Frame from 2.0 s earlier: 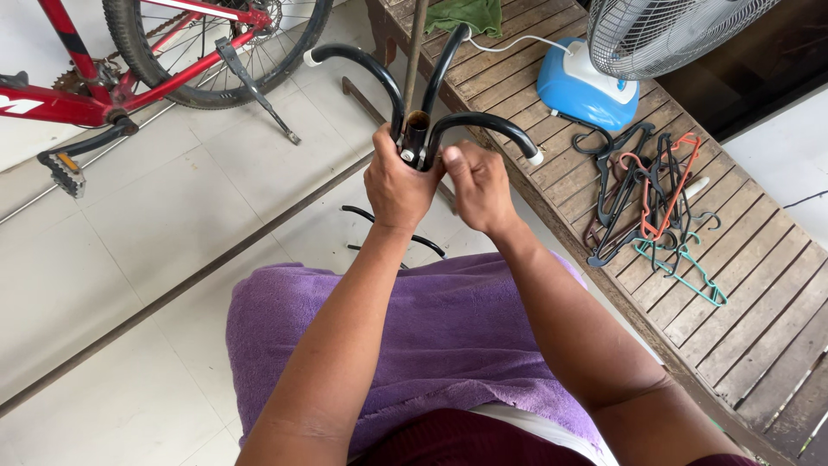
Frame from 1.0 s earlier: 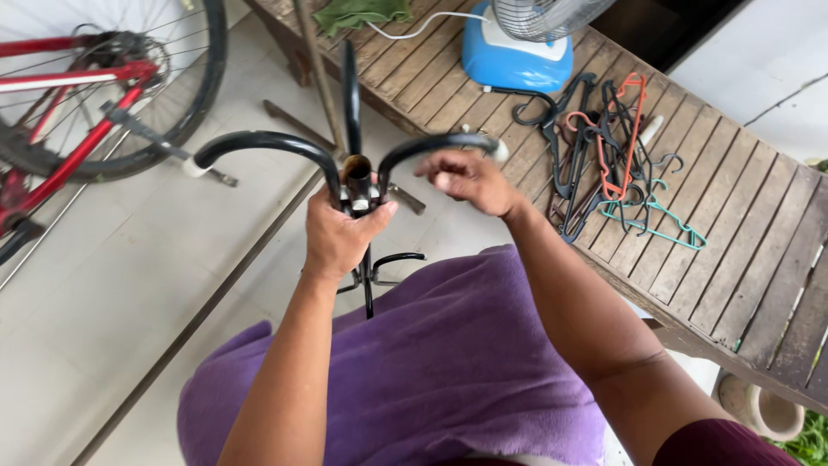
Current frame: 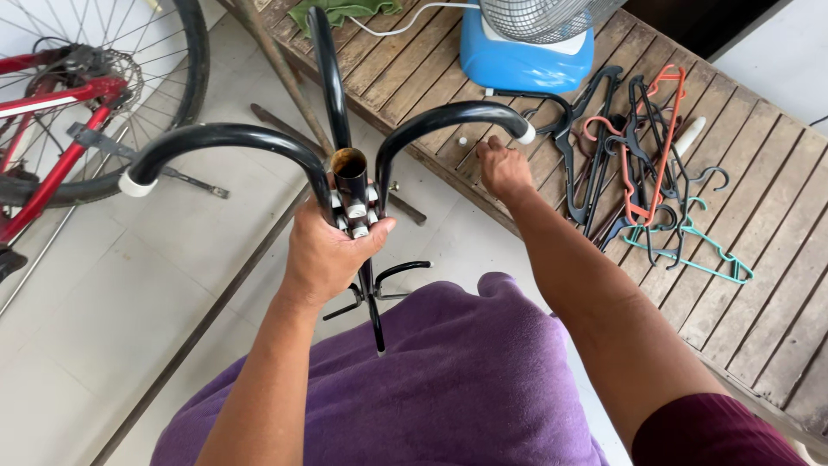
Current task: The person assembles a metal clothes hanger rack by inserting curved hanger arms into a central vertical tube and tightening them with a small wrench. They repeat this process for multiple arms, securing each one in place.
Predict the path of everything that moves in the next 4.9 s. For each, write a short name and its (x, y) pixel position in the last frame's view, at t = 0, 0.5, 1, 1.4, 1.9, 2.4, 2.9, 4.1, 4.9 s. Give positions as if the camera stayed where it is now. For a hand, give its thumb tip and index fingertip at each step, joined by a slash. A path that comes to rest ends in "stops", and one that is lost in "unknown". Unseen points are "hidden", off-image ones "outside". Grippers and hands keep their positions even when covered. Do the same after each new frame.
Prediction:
black metal hanger rack with curved arms: (352, 185) (323, 234) (303, 251) (307, 247) (305, 249) (311, 245) (313, 244) (304, 249) (308, 249)
small silver L-shaped hex wrench: (480, 146) (408, 240) (356, 274) (364, 253) (346, 264) (350, 256) (354, 269) (345, 269) (348, 257)
left hand: (393, 225)/(372, 202) (368, 270)/(348, 250) (346, 290)/(332, 264) (347, 287)/(327, 258) (350, 286)/(333, 265) (348, 286)/(330, 258) (352, 287)/(329, 259) (352, 287)/(331, 256) (354, 294)/(336, 266)
right hand: (488, 157)/(487, 154) (420, 234)/(413, 236) (354, 281)/(349, 281) (355, 262)/(355, 254) (342, 273)/(346, 267) (347, 256)/(362, 279) (349, 279)/(353, 271) (349, 276)/(353, 276) (340, 263)/(359, 269)

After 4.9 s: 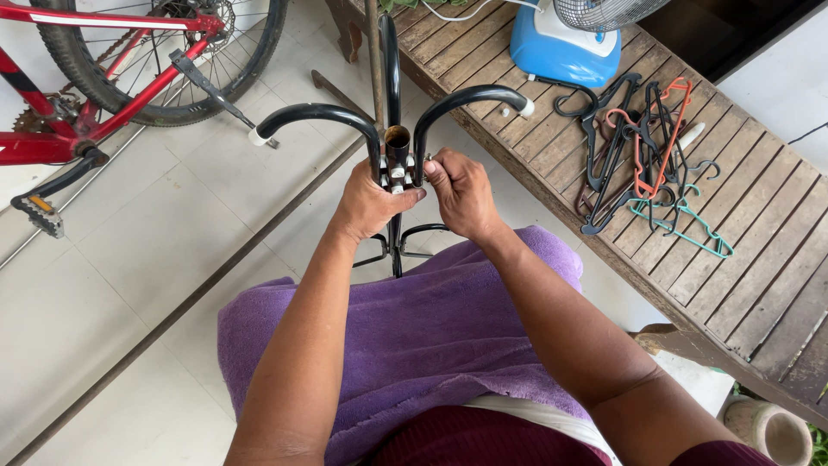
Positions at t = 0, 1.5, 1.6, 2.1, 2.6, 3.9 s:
small silver L-shaped hex wrench: (428, 163) (462, 198) (468, 199) (457, 189) (461, 165) (454, 161)
left hand: (426, 196)/(416, 172) (436, 179)/(422, 154) (430, 176)/(413, 160) (428, 176)/(415, 156) (428, 174)/(415, 147) (430, 175)/(416, 147)
right hand: (423, 165)/(431, 178) (461, 197)/(460, 208) (465, 194)/(471, 210) (469, 169)/(453, 181) (459, 172)/(456, 171) (458, 157)/(451, 153)

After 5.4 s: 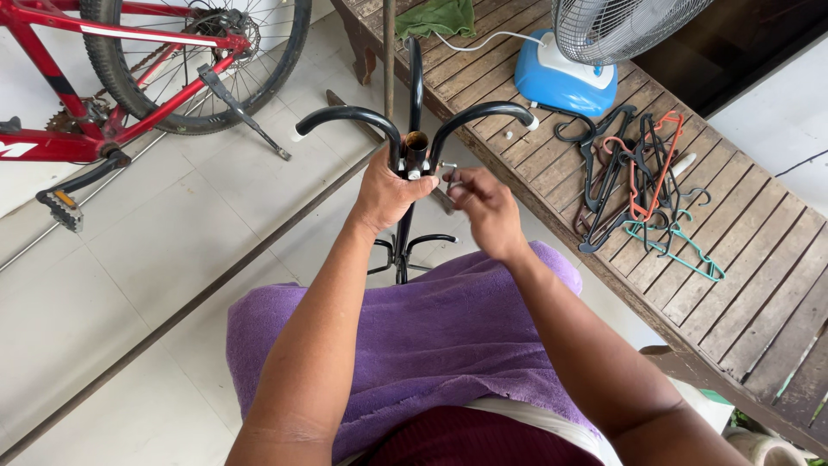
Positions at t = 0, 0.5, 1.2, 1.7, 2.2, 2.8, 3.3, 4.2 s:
small silver L-shaped hex wrench: (453, 176) (454, 160) (459, 183) (450, 160) (458, 182) (449, 163) (455, 181) (446, 152)
right hand: (458, 187)/(452, 185) (455, 145)/(466, 147) (449, 216)/(456, 208) (448, 124)/(450, 126) (451, 212)/(461, 207) (452, 144)/(449, 167) (448, 206)/(460, 185) (443, 126)/(443, 148)

